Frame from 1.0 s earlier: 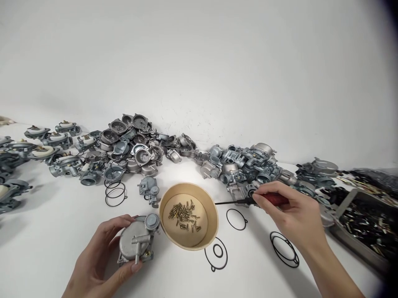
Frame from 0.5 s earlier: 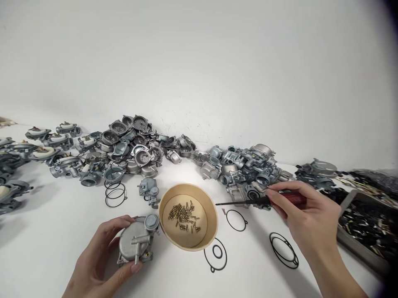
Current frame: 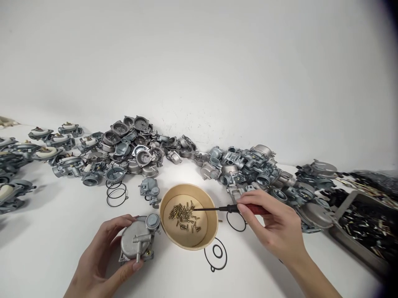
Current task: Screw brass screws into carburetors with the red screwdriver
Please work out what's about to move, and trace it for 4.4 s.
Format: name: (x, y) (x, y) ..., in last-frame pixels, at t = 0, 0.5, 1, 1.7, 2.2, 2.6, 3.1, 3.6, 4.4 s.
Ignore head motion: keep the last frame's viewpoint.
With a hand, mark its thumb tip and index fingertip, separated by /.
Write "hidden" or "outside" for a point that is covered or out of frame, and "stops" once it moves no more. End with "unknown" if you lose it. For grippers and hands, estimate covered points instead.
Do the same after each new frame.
red-handled screwdriver: (235, 209) (236, 208) (265, 205) (264, 209) (227, 208) (246, 205) (252, 203) (229, 210) (230, 209)
brass screw: hidden hidden (212, 214) (228, 236) stops
right hand: (240, 205)/(238, 207) (243, 204)/(241, 205) (273, 193)/(274, 194) (268, 192)/(271, 198) (234, 206)/(228, 210) (255, 202)/(252, 206) (263, 198)/(262, 202) (238, 206)/(234, 211) (237, 204)/(233, 209)

